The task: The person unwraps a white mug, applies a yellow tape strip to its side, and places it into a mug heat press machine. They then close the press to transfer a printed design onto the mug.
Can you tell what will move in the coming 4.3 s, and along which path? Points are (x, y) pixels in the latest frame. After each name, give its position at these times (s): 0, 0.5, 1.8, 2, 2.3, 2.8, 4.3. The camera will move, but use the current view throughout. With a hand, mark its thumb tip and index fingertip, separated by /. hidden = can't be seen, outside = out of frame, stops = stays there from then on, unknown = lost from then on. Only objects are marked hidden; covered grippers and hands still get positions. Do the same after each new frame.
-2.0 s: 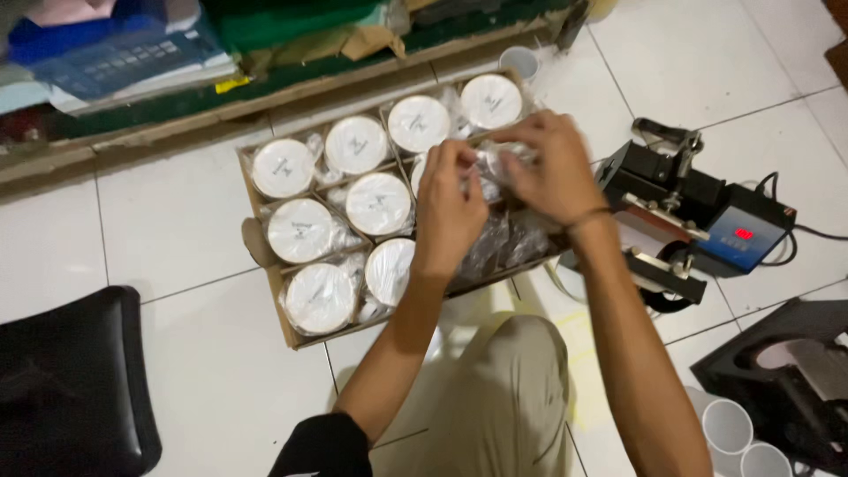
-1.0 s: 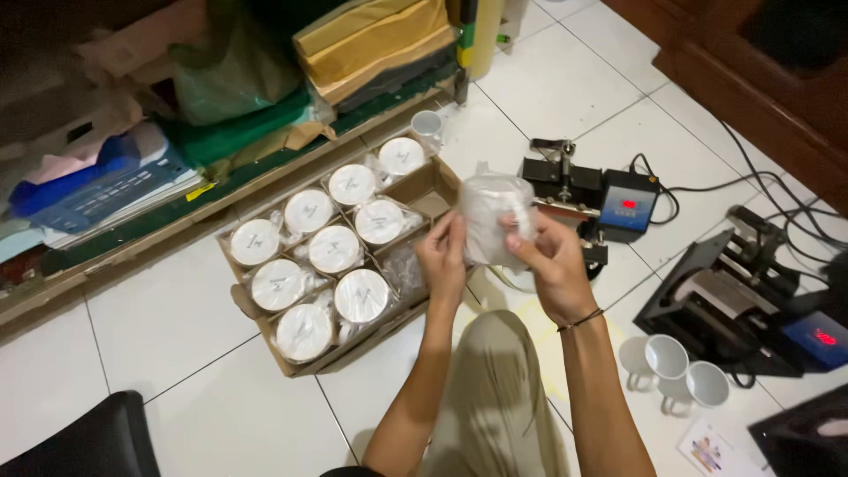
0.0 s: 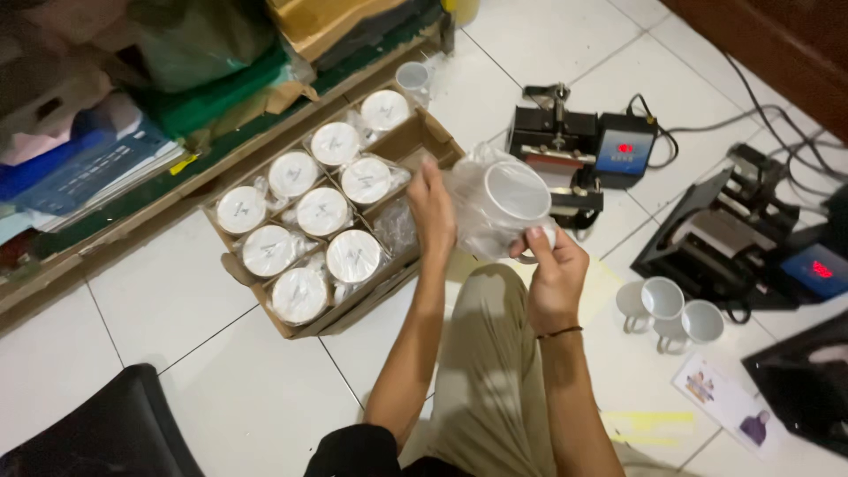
white ceramic mug: (506, 207) (545, 248) (561, 266) (565, 270) (642, 335) (693, 433) (799, 457)
clear plastic bag: (474, 205) (480, 175) (457, 185) (449, 180) (442, 184) stops
left hand: (427, 162)/(441, 163) (440, 157)/(449, 164) (458, 201)/(462, 174) (466, 182)/(456, 161) (628, 277)/(616, 242) (719, 446)/(707, 415) (752, 412)/(760, 390)
right hand: (534, 228)/(522, 241) (567, 247)/(572, 282) (578, 272)/(576, 301) (587, 278)/(584, 309) (686, 350)/(677, 378) (731, 463)/(725, 453) outside

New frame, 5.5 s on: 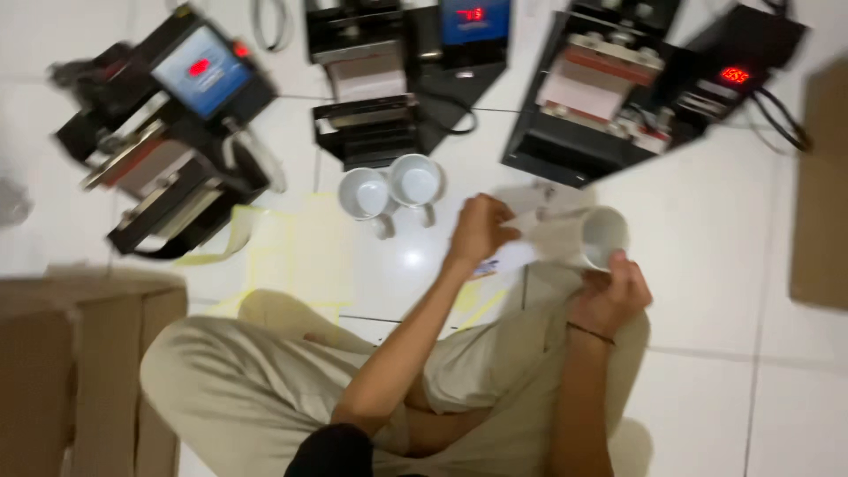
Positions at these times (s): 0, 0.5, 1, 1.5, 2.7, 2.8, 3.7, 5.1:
white ceramic mug: (583, 238) (533, 268) (457, 324) (435, 348) (417, 328) (410, 328) (381, 330) (371, 331)
printed transfer paper: (511, 241) (456, 279) (420, 307) (420, 391) (415, 332) (412, 329) (374, 331) (360, 327)
left hand: (520, 235)/(515, 215) (443, 275)/(443, 262) (408, 310)/(413, 291) (402, 379)/(418, 288) (429, 364)/(409, 304) (429, 367)/(412, 302) (395, 365)/(402, 311) (360, 336)/(388, 291)
right hand: (622, 249)/(612, 278) (537, 296)/(555, 308) (463, 356)/(489, 357) (478, 348)/(491, 358) (447, 327)/(470, 346) (444, 335)/(459, 348) (374, 386)/(420, 339) (374, 381)/(392, 346)

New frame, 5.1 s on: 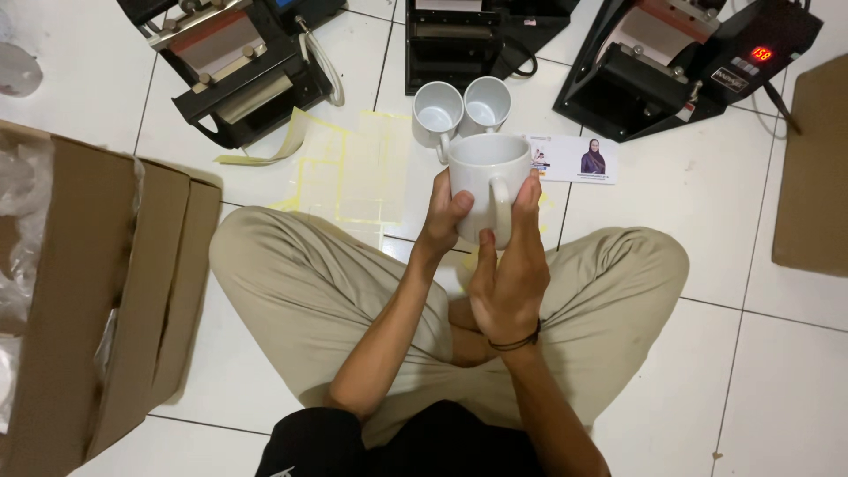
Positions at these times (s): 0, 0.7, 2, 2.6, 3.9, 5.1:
white ceramic mug: (489, 186) (492, 186) (497, 185) (473, 192) (473, 191) (453, 192)
printed transfer paper: (470, 188) (472, 188) (478, 188) (456, 194) (455, 191) (450, 199)
left hand: (475, 192)/(491, 165) (484, 186)/(484, 160) (492, 191)/(499, 165) (487, 213)/(479, 155) (492, 202)/(480, 157) (474, 215)/(463, 177)
right hand: (492, 228)/(531, 182) (496, 229)/(533, 185) (503, 226)/(534, 180) (444, 229)/(509, 180) (454, 223)/(508, 180) (466, 211)/(486, 188)

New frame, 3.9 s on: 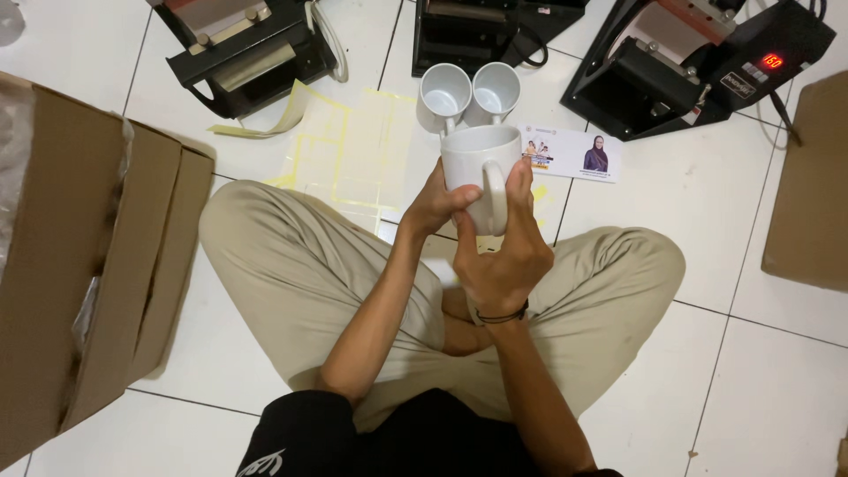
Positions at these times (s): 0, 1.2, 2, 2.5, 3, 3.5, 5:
white ceramic mug: (481, 178) (458, 178) (455, 174) (456, 174) (461, 176) (463, 178) (468, 180)
left hand: (501, 190)/(489, 143) (478, 203)/(469, 164) (480, 196)/(454, 157) (481, 195)/(458, 157) (485, 195)/(461, 159) (488, 196)/(465, 159) (491, 198)/(467, 162)
right hand: (459, 209)/(521, 167) (472, 198)/(493, 176) (513, 233)/(539, 216) (528, 224)/(538, 217) (533, 215)/(542, 212) (535, 211)/(537, 212) (522, 215)/(520, 212)

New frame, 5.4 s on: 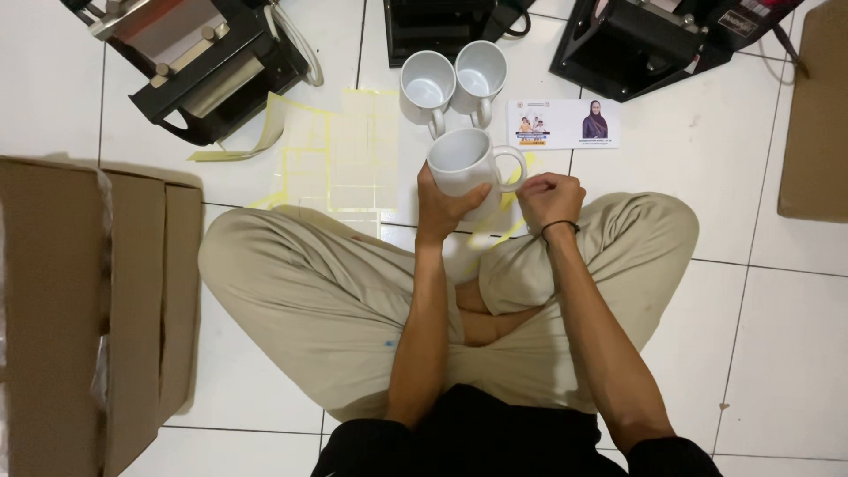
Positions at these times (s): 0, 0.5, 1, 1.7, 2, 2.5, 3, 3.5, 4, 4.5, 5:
small tape strip: hidden hidden hidden hidden hidden (530, 177) (553, 177) (533, 207) (504, 181) (491, 186) (489, 188)
right hand: (528, 192)/(523, 186) (526, 184)/(531, 184) (513, 187)/(520, 189) (525, 180)/(527, 175) (529, 177)/(525, 173) (530, 179)/(528, 171) (559, 168)/(563, 158) (539, 213)/(546, 197) (511, 200)/(512, 171) (492, 199)/(493, 175) (483, 191)/(520, 143)

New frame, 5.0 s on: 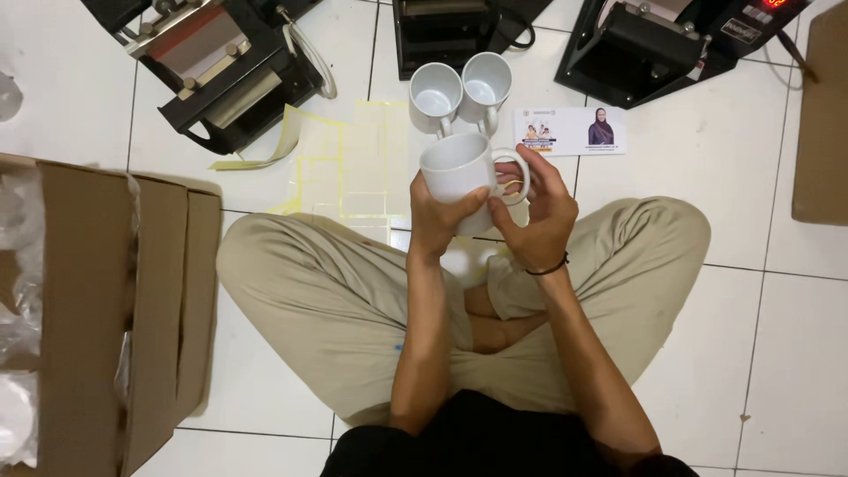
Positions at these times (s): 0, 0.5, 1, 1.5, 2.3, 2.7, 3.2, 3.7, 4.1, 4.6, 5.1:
white ceramic mug: (458, 179) (467, 182) (458, 175) (441, 172) (441, 172) (442, 171) (441, 171) (443, 170) (441, 170) (445, 276) (417, 351)
printed transfer paper: (458, 184) (467, 188) (459, 186) (442, 183) (443, 182) (443, 181) (443, 181) (444, 179) (443, 179) (484, 268) (460, 320)
small tape strip: hidden hidden hidden hidden hidden hidden hidden (504, 203) (500, 208) (558, 261) (510, 338)
left hand: (490, 192)/(460, 163) (502, 196)/(474, 164) (495, 189)/(461, 158) (477, 181)/(440, 155) (471, 181)/(435, 151) (473, 180)/(435, 151) (474, 180)/(436, 151) (475, 181)/(437, 154) (470, 183)/(436, 157) (464, 312)/(450, 234) (429, 391)/(451, 290)
right hand: (488, 194)/(522, 147) (501, 192)/(531, 151) (622, 152)/(608, 124) (484, 221)/(508, 207) (494, 215)/(496, 215) (495, 215)/(498, 209) (499, 214)/(500, 216) (493, 223)/(498, 214) (492, 229)/(498, 200) (586, 279)/(582, 272) (509, 329)/(519, 326)

